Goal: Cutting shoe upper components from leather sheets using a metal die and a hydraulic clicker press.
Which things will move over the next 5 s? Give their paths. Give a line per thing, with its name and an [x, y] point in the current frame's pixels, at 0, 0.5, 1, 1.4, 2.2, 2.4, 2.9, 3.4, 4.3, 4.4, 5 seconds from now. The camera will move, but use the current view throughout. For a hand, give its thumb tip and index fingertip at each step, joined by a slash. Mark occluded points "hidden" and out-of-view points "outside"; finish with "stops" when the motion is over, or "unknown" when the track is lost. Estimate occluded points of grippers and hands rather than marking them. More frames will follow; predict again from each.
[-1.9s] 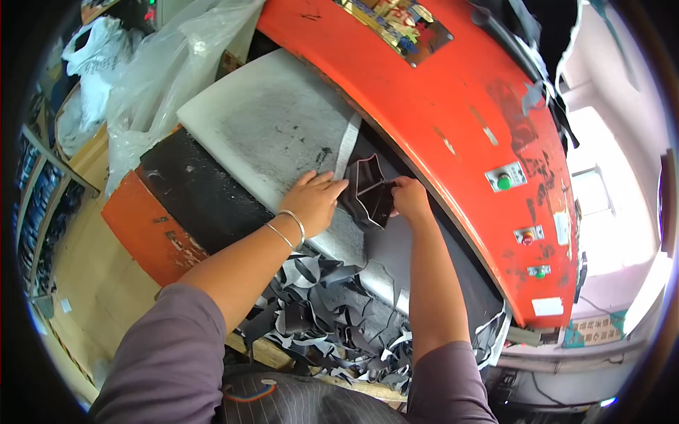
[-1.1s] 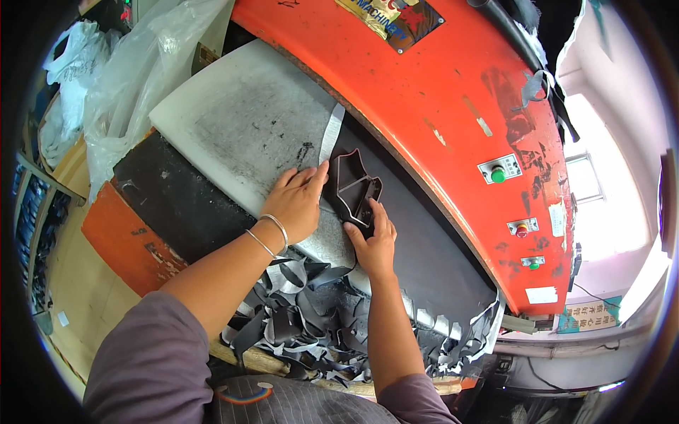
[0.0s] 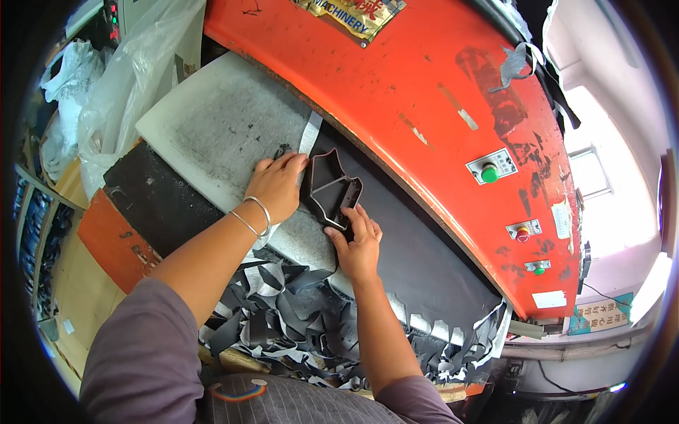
metal cutting die: [332, 189] [339, 211] hidden hidden [323, 205] [330, 186] [334, 315] [366, 230] [350, 231] [362, 237] [366, 234]
large black leather sheet: [414, 254] [414, 254] hidden hidden [435, 330] [420, 296] stops
sliding white cutting board: [225, 122] [225, 122] [225, 122] [214, 172] [213, 164] [224, 142] stops
black cut leather piece: hidden hidden hidden hidden hidden hidden [310, 215] [264, 312] stops
left hand: [289, 183]/[300, 156] [293, 204]/[289, 181] [520, 272]/[497, 285] [281, 377]/[265, 369] [291, 366]/[275, 360] [315, 305]/[312, 293] [303, 241]/[299, 245] [245, 310]/[238, 304] [318, 232]/[328, 190] [321, 238]/[331, 194] [317, 238]/[328, 198]
right hand: [328, 231]/[345, 212] [391, 298]/[424, 271] [558, 322]/[560, 326] [548, 359]/[553, 349] [323, 253]/[345, 213] [312, 221]/[343, 189] [325, 337]/[328, 305] [346, 237]/[378, 233] [366, 216]/[361, 195] [362, 212]/[350, 201] [379, 248]/[374, 253]

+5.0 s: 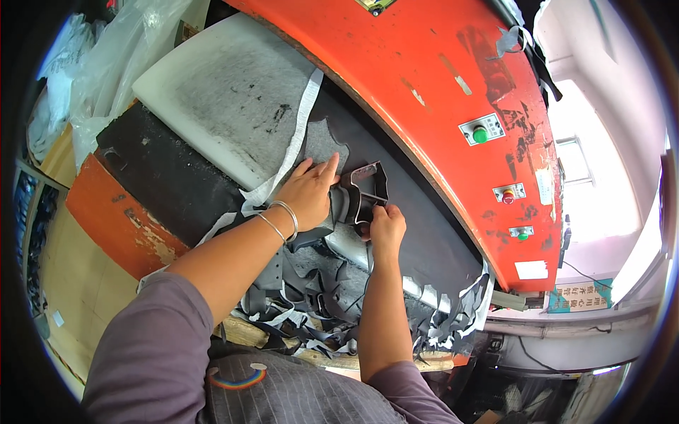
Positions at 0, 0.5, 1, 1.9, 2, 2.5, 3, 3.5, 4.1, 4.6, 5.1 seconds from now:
metal cutting die: [364, 194] [371, 208] [359, 204] [360, 192] [359, 193] [375, 189] [365, 194] stops
left hand: [320, 193]/[334, 152] [322, 195]/[339, 154] [321, 194]/[340, 158] [321, 194]/[341, 169] [319, 193]/[339, 167] [320, 196]/[336, 160] [326, 197]/[339, 161] [323, 201]/[336, 169] [330, 179]/[342, 141] [325, 184]/[336, 154] [330, 178]/[341, 142]
right hand: [378, 206]/[373, 212] [386, 188]/[381, 184] [379, 188]/[375, 179] [373, 211]/[390, 198] [381, 196]/[395, 180] [384, 200]/[384, 204] [355, 226]/[384, 207] [346, 229]/[376, 204] [355, 232]/[384, 197] stops

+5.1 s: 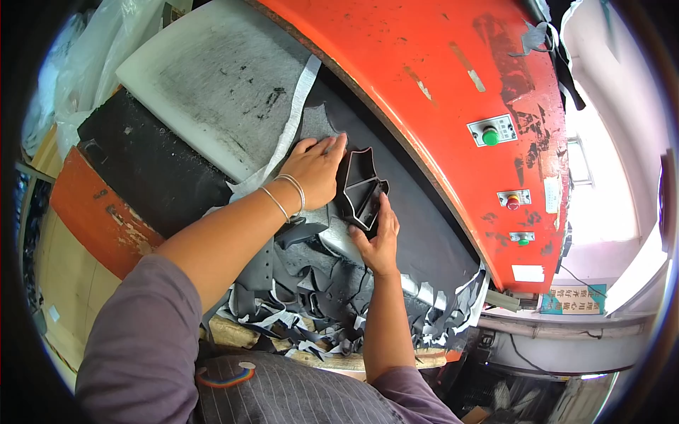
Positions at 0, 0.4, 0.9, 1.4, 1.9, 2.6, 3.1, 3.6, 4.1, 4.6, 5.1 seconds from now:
metal cutting die: [362, 189] [363, 191] [361, 188] [369, 189] hidden hidden hidden [378, 207] [384, 296] [412, 263] [394, 221]
sliding white cutting board: [217, 78] [217, 78] [217, 78] [217, 78] [217, 78] [204, 128] [220, 125] [230, 85] stops
black cut leather piece: hidden hidden hidden hidden hidden hidden hidden hidden [363, 271] [318, 297] [318, 297]
left hand: [325, 172]/[338, 132] [327, 181]/[342, 138] [326, 176]/[340, 135] [334, 179]/[348, 140] [467, 250]/[454, 244] [377, 343]/[356, 341] [373, 349]/[357, 339] [258, 312]/[250, 274] [366, 310]/[388, 256] [371, 308]/[367, 261] [357, 234]/[370, 225]
right hand: [351, 230]/[383, 195] [355, 233]/[387, 199] [349, 227]/[385, 196] [356, 228]/[392, 197] [522, 305]/[521, 299] [397, 363]/[407, 345] [356, 371]/[364, 354] [361, 227]/[393, 194] [394, 290]/[385, 273] [424, 242]/[411, 246] [403, 215]/[413, 211]

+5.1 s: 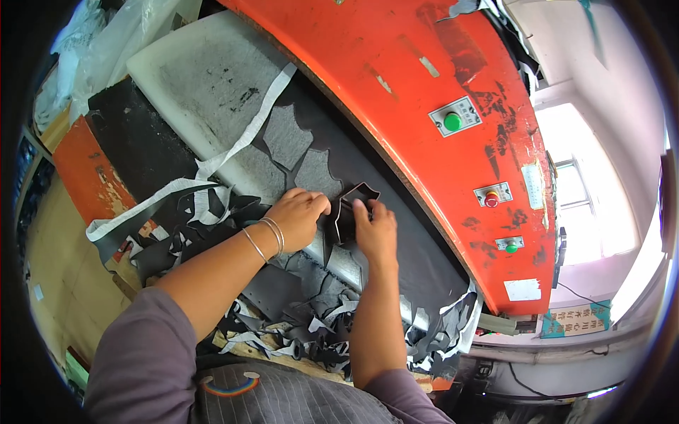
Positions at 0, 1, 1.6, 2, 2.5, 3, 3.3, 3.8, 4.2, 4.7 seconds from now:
metal cutting die: [353, 212] [370, 219] [356, 212] [356, 213] [357, 211] [358, 215] [354, 212] stops
right hand: [360, 203]/[376, 204] [384, 221]/[381, 219] [358, 226]/[384, 211] [338, 245]/[372, 217] [346, 249]/[374, 214] [330, 242]/[371, 229] [332, 241]/[367, 226] [335, 245]/[368, 226] [328, 242]/[366, 223] [325, 243]/[363, 227]

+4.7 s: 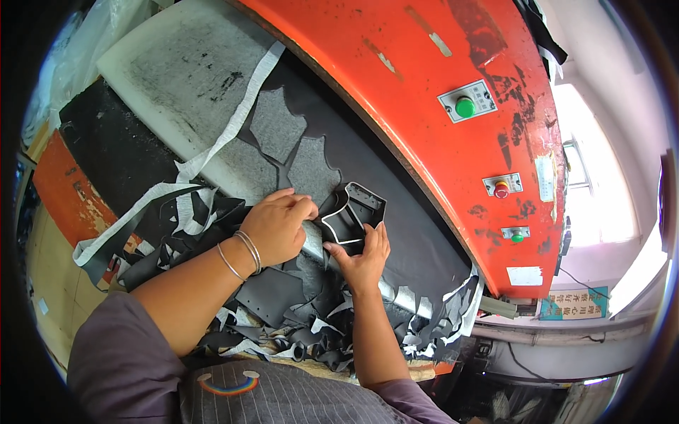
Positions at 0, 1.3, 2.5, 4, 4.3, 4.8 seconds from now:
metal cutting die: [351, 214] [365, 233] hidden [389, 324] [409, 273] [394, 257]
sliding white cutting board: [187, 70] [187, 70] [144, 136] [195, 108] stops
black cut leather piece: hidden hidden hidden [355, 269] [355, 240] [358, 224]
left hand: [296, 225]/[308, 212] [325, 239]/[323, 226] [320, 371]/[306, 362] [316, 281]/[310, 263] [348, 271]/[349, 232] [353, 249]/[337, 233]
right hand: [324, 247]/[364, 228] [400, 276]/[435, 253] [310, 384]/[327, 368] [365, 348]/[379, 318] [377, 297]/[402, 267] [362, 274]/[389, 251]

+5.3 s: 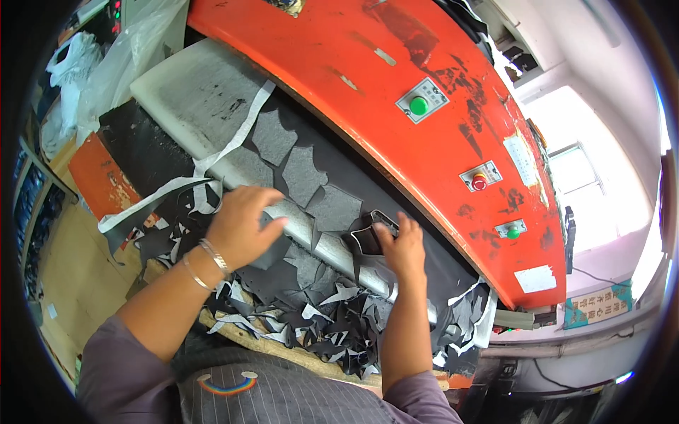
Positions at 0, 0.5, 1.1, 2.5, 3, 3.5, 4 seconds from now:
black cut leather piece: [269, 248] [260, 231] stops
left hand: [284, 224]/[279, 202] [340, 242]/[341, 230] [341, 236]/[339, 227] [338, 235]/[345, 227] stops
right hand: [378, 229]/[399, 215] [383, 233]/[391, 217] [384, 231]/[389, 207] [349, 267]/[383, 245] [351, 265]/[385, 244] [354, 263]/[402, 239] [354, 259]/[399, 239]

